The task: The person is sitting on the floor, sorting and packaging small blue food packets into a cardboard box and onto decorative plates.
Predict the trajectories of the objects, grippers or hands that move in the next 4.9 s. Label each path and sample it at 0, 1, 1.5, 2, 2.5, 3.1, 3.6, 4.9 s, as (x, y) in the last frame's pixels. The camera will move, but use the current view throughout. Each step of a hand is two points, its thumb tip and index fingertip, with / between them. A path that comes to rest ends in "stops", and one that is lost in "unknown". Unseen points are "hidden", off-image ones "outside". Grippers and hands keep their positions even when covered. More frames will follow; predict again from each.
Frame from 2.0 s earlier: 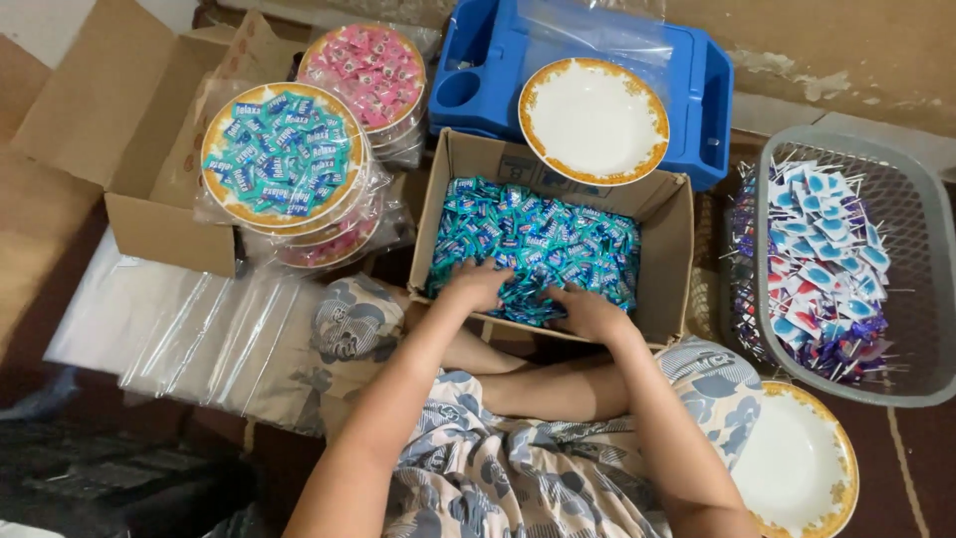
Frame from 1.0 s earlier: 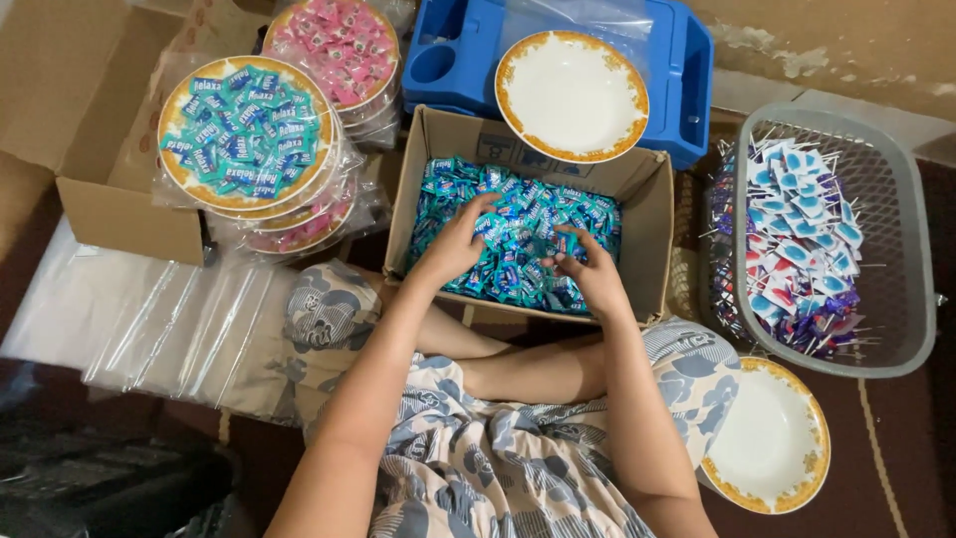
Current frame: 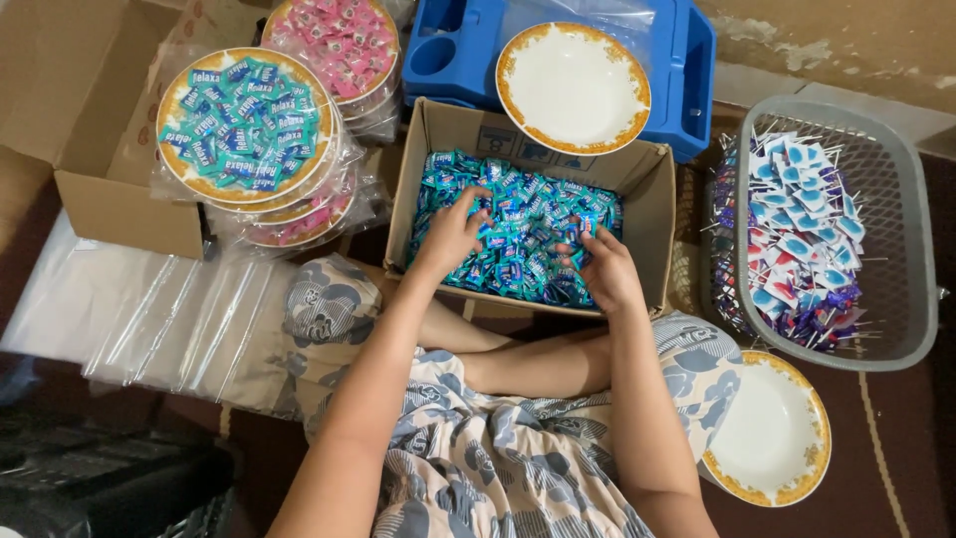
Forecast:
teal Relaxa candy packet: (580, 236) (576, 102) stops
teal Relaxa candy packet: (577, 254) (572, 126) stops
teal Relaxa candy packet: hidden hidden (461, 204) (468, 207) (527, 103) (534, 97) (545, 87) (545, 87)
teal Relaxa candy packet: hidden hidden hidden hidden hidden hidden (584, 231) (613, 125)
teal Relaxa candy packet: hidden hidden hidden hidden hidden hidden (565, 236) (623, 132)
left hand: (484, 215)/(492, 198) (470, 223)/(485, 208) (468, 212)/(461, 174) (482, 216)/(481, 192) (518, 110)/(531, 96) (527, 78)/(520, 45) (492, 226)/(495, 224) (497, 231)/(483, 230)
right hand: (585, 235)/(579, 226) (608, 140)/(601, 116) (580, 214)/(577, 197) (545, 292)/(537, 270) (548, 285)/(543, 263) (549, 277)/(546, 254) (572, 236)/(568, 219) (609, 133)/(608, 113)

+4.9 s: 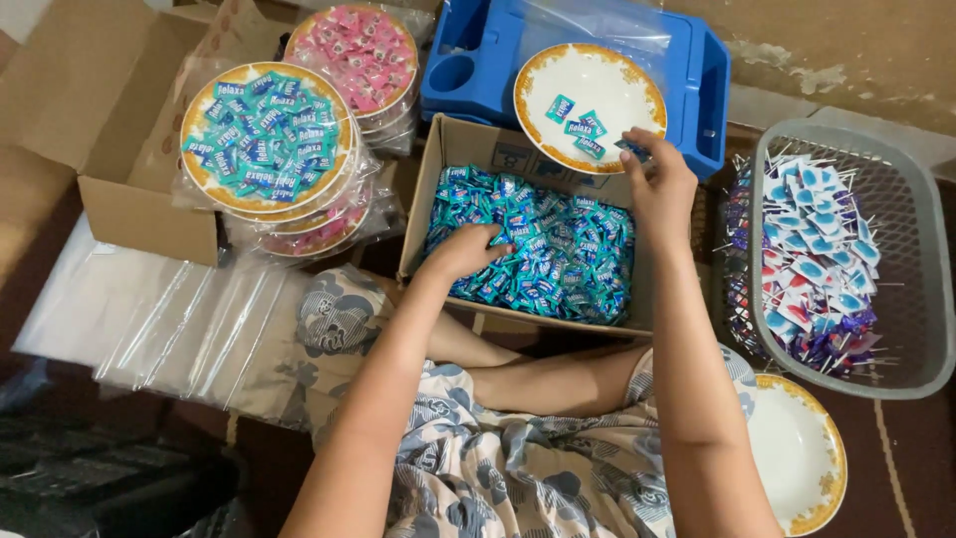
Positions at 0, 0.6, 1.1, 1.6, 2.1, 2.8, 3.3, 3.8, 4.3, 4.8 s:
teal Relaxa candy packet: (629, 146) (594, 91) stops
teal Relaxa candy packet: (639, 154) (614, 124) stops
teal Relaxa candy packet: hidden (510, 228) (507, 225) (561, 143) (564, 125) (564, 125) (564, 125) (564, 125) (564, 125) hidden
teal Relaxa candy packet: hidden hidden hidden hidden (585, 253) (617, 212) (612, 109) stops
teal Relaxa candy packet: hidden hidden hidden hidden hidden hidden (495, 213) (546, 127) (511, 187) hidden
left hand: (511, 247)/(496, 245) (513, 231)/(503, 218) (509, 217)/(507, 213) (555, 124)/(553, 128) (511, 206)/(513, 206) (502, 254)/(503, 247) (501, 228)/(511, 197) (536, 116)/(534, 119) (523, 185)/(525, 183) (468, 288)/(483, 273)
right hand: (626, 155)/(626, 136) (578, 265)/(569, 251) (558, 308)/(551, 286) (557, 308)/(555, 286) (598, 245)/(591, 229) (628, 219)/(623, 203) (631, 217)/(628, 209) (572, 292)/(565, 272) (572, 313)/(565, 273) (573, 284)/(576, 267)

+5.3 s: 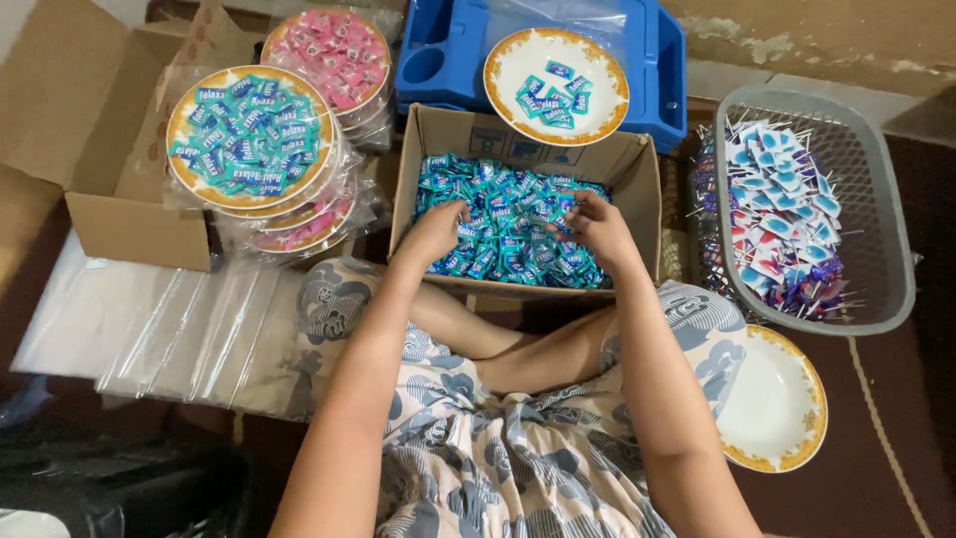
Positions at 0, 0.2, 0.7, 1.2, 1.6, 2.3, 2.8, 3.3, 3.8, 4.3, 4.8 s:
teal Relaxa candy packet: (565, 224) (562, 225) (564, 224) (575, 199) (614, 133) (579, 119) (579, 119) (579, 119) (579, 119) hidden hidden
teal Relaxa candy packet: hidden hidden hidden hidden hidden (453, 207) (470, 186) (514, 116) (533, 106) hidden hidden
left hand: (454, 222)/(465, 226) (452, 219)/(467, 222) (456, 215)/(471, 201) (459, 215)/(470, 210) (460, 213)/(471, 208) (461, 212)/(465, 207) (477, 183)/(479, 178) (520, 117)/(516, 106) (459, 261)/(464, 240) (459, 231)/(457, 221) (462, 200)/(465, 190)
right hand: (566, 214)/(563, 197) (561, 214)/(564, 198) (564, 215)/(566, 194) (572, 198)/(575, 190) (617, 133)/(608, 107) (611, 165)/(613, 155) (567, 267)/(562, 253) (564, 273)/(564, 258) (564, 283)/(552, 259) (560, 280)/(553, 256) (554, 277)/(551, 256)

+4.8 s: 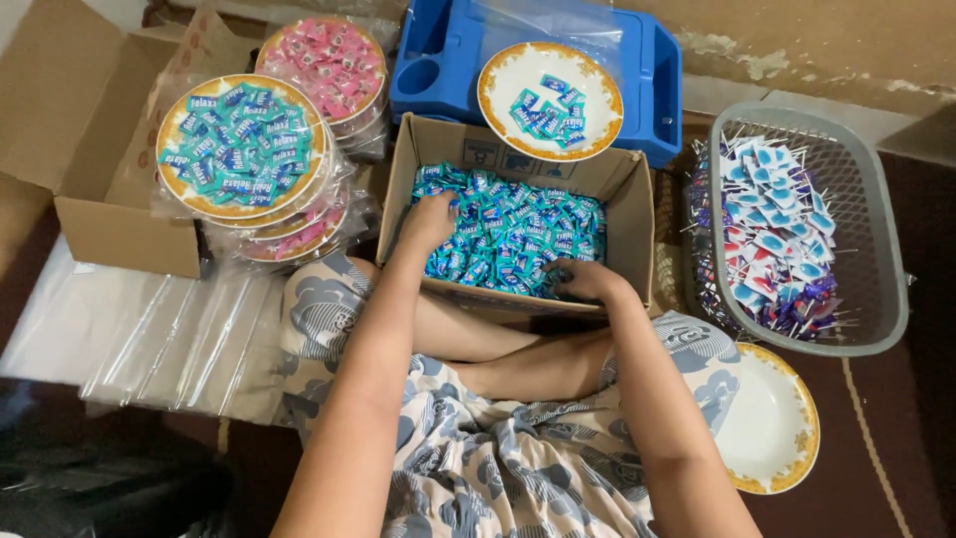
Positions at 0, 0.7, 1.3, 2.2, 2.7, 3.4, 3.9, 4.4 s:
teal Relaxa candy packet: (451, 202) (470, 181) (503, 123) (528, 132) hidden hidden hidden hidden
teal Relaxa candy packet: hidden hidden (560, 271) (608, 202) (596, 112) (569, 135) hidden hidden
teal Relaxa candy packet: hidden hidden hidden hidden hidden (461, 216) (470, 208) (499, 136)
left hand: (455, 213)/(458, 202) (469, 187)/(465, 177) (492, 129)/(498, 118) (463, 265)/(465, 252) (438, 240)/(470, 215) (460, 229)/(482, 203) (477, 212)/(489, 200) (518, 145)/(505, 128)
right hand: (547, 291)/(545, 269) (547, 285)/(543, 268) (563, 296)/(553, 265) (604, 200)/(616, 191) (597, 112)/(594, 102) (554, 293)/(541, 279) (555, 258)/(563, 246) (557, 253)/(557, 233)

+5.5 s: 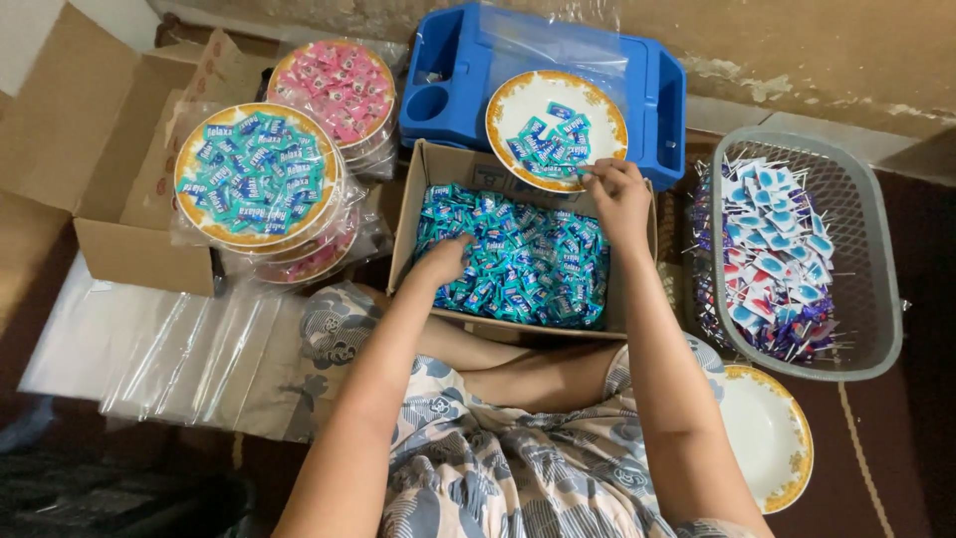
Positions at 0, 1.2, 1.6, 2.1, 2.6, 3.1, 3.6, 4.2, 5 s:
teal Relaxa candy packet: (468, 245) (515, 139) (522, 145) hidden hidden hidden hidden hidden hidden
teal Relaxa candy packet: hidden hidden hidden (579, 261) (580, 264) (581, 240) (577, 166) hidden hidden
teal Relaxa candy packet: hidden hidden hidden (471, 248) (463, 234) (462, 232) (475, 226) (507, 138) (521, 146)
left hand: (467, 267)/(475, 246) (525, 143)/(517, 130) (481, 251)/(472, 232) (472, 258)/(482, 249) (466, 232)/(470, 229) (468, 231)/(469, 240) (480, 226)/(477, 236) (502, 127)/(489, 122) (485, 267)/(494, 255)
right hand: (585, 175)/(588, 169) (557, 296)/(561, 279) (551, 315)/(545, 285) (565, 270)/(566, 253) (584, 259)/(582, 253) (584, 236)/(570, 223) (607, 185)/(618, 180) (566, 273)/(568, 264) (545, 289)/(535, 278)

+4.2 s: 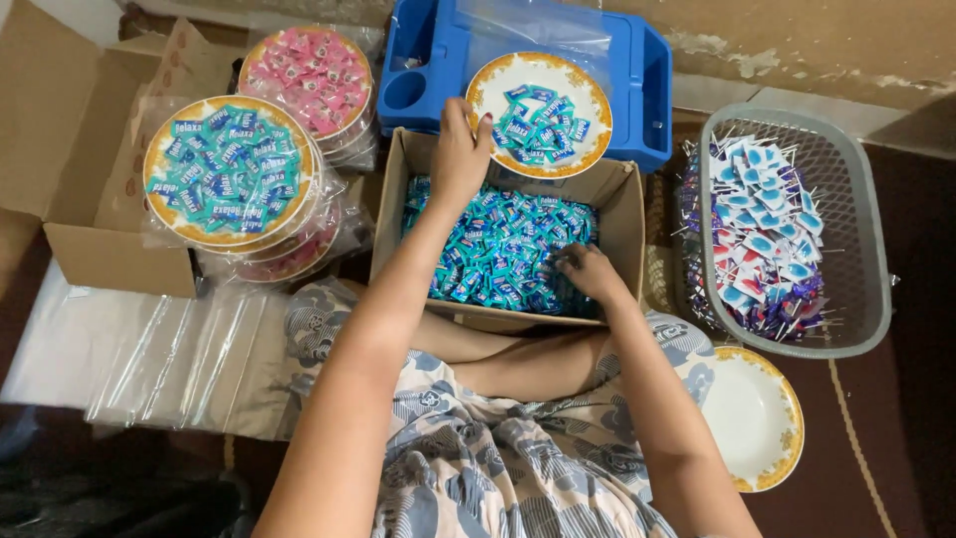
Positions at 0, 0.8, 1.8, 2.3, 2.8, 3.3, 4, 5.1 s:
teal Relaxa candy packet: hidden (538, 275) (558, 262) (567, 259) (575, 196) (574, 141) hidden hidden
teal Relaxa candy packet: hidden (470, 251) (457, 229) (457, 231) (453, 229) (448, 200) (492, 129) (505, 130)
teal Relaxa candy packet: hidden hidden hidden hidden hidden hidden (577, 248) (550, 251)
left hand: (484, 114)/(470, 109) (473, 259)/(482, 246) (463, 240)/(470, 217) (465, 241)/(476, 225) (455, 235)/(467, 229) (453, 195)/(463, 186) (485, 129)/(479, 115) (468, 232)/(468, 220)
right hand: (557, 262)/(559, 252) (535, 280)/(524, 269) (554, 266)/(555, 249) (561, 259)/(575, 241) (579, 193)/(584, 185) (597, 198)/(599, 193) (564, 260)/(573, 237) (561, 253)/(555, 229)

